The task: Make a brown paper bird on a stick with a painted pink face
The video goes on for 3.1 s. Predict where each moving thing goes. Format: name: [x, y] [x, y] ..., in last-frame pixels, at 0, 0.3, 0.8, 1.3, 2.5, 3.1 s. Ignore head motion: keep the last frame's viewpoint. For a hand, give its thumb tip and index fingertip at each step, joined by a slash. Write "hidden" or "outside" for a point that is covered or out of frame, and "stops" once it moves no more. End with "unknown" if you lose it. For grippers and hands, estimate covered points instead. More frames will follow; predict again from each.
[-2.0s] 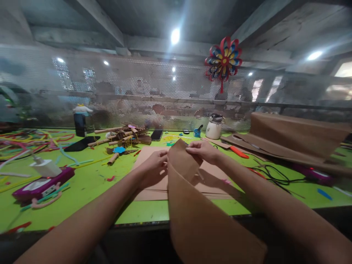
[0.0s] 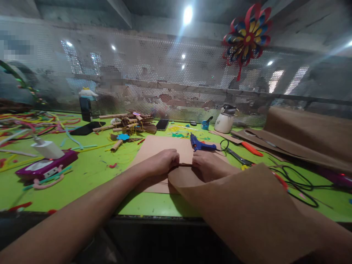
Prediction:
long brown paper strip: [247, 209] [228, 229] [258, 215] [250, 223] [219, 215] [211, 215]
left hand: [176, 165]/[177, 167] [172, 168]/[175, 168] [175, 175]/[176, 173] [183, 161]/[173, 167] [187, 163]/[185, 169] [184, 164]/[178, 168]
right hand: [195, 167]/[196, 170] [197, 168]/[197, 170] [196, 168]/[197, 169] [196, 163]/[195, 166] [192, 161]/[194, 163] [195, 157]/[199, 161]

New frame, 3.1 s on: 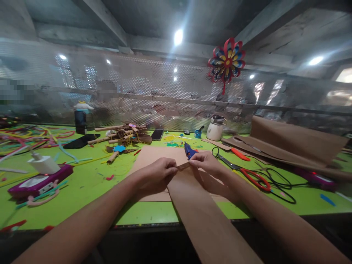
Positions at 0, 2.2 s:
long brown paper strip: [206, 219] [209, 209]
left hand: [180, 172]/[174, 176] [186, 164]/[190, 172]
right hand: [189, 164]/[193, 168] [191, 165]/[185, 164]

